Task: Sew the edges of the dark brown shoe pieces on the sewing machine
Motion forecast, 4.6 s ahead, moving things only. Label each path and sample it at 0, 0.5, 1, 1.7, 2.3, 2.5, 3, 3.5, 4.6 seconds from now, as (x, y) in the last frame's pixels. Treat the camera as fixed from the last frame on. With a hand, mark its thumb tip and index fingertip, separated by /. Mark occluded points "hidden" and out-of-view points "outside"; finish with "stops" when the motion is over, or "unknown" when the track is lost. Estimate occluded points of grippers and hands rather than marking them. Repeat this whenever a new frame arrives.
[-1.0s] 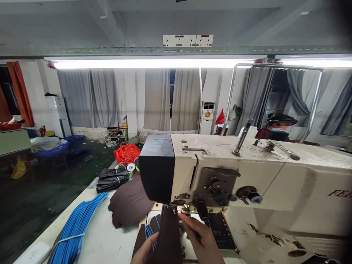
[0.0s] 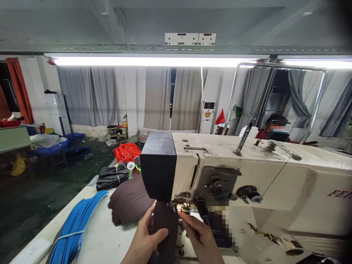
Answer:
dark brown shoe piece with blue edge: (166, 227) (167, 215) (158, 201) (140, 205) (133, 207) stops
dark brown shoe piece with blue edge: (139, 244) (139, 244) (139, 244) (139, 244) (143, 250) (152, 254) (163, 247) (164, 238) (166, 227)
left hand: (170, 227)/(161, 203) (169, 206)/(164, 199) (169, 198)/(167, 193) (146, 196)/(147, 189) (147, 251)/(138, 226) (150, 231)/(150, 224) (166, 222)/(164, 217) (169, 248)/(168, 223) (171, 216)/(166, 206)

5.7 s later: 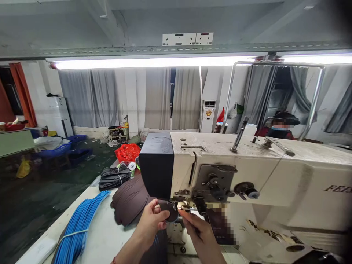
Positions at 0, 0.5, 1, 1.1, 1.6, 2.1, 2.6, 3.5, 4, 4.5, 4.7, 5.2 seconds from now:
dark brown shoe piece with blue edge: (164, 210) (155, 219) (165, 232) (168, 232) (165, 230) (164, 227) (165, 215) (159, 202) (140, 204) (134, 206) stops
dark brown shoe piece with blue edge: hidden (146, 254) (146, 254) (146, 254) (146, 254) (146, 254) (146, 254) (146, 254) (146, 254) (146, 254) (146, 251) (165, 259)
left hand: (172, 212)/(168, 205) (179, 224)/(175, 230) (173, 228)/(169, 217) (174, 230)/(170, 218) (170, 240)/(164, 216) (170, 226)/(165, 205) (173, 216)/(167, 203) (171, 200)/(169, 197) (140, 199)/(140, 194) (151, 247)/(140, 224) (147, 240)/(137, 221) (173, 224)/(169, 215)

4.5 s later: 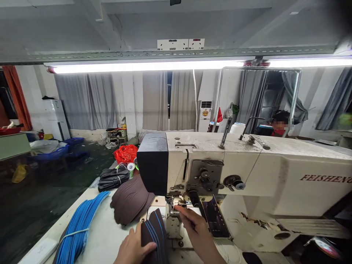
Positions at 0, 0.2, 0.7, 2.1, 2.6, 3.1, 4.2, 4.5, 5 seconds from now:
dark brown shoe piece with blue edge: (147, 238) (145, 240) (160, 235) (157, 229) (159, 215) hidden (161, 204) (158, 198) (151, 201)
left hand: (150, 242)/(139, 221) (147, 235)/(137, 219) (170, 218)/(167, 210) (170, 208)/(168, 202) (161, 245)/(164, 229) unknown

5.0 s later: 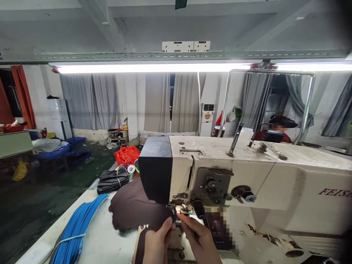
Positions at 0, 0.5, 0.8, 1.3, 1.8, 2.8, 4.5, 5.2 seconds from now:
dark brown shoe piece with blue edge: (153, 216) (149, 228) (162, 243) (167, 236) (165, 237) (165, 217) (137, 209) (132, 212)
dark brown shoe piece with blue edge: (143, 246) (143, 246) (143, 246) (143, 246) (143, 246) (143, 246) (143, 246) (146, 258)
left hand: (172, 218)/(168, 219) (166, 216)/(164, 210) (174, 227)/(173, 223) (175, 227)/(171, 218) (170, 240)/(163, 220) (172, 217)/(167, 210) (135, 205)/(135, 198) (151, 259)/(139, 229)

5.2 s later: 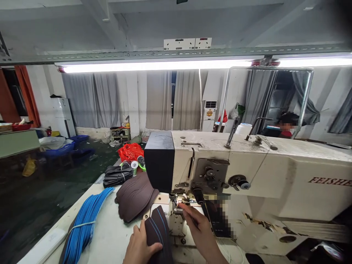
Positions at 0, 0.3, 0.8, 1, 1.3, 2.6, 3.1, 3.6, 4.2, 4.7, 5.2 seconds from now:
dark brown shoe piece with blue edge: (152, 236) (153, 238) (166, 224) (166, 219) (167, 220) hidden (166, 210) (171, 209) (168, 199) (158, 202) (161, 218)
left hand: (156, 243)/(144, 218) (155, 222)/(154, 219) (173, 207)/(170, 201) stops

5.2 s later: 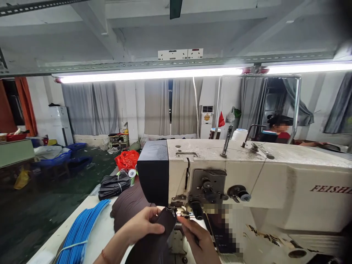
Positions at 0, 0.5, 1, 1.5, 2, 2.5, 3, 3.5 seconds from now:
dark brown shoe piece with blue edge: (156, 238) (168, 237) (165, 235) (165, 230) (165, 218) (157, 207) (148, 212) hidden
left hand: (168, 227)/(168, 219) (174, 234)/(172, 220) (167, 242)/(168, 224) (169, 230)/(166, 218) (172, 218)/(167, 212) (171, 207)/(168, 205) (172, 207)/(168, 208) unknown

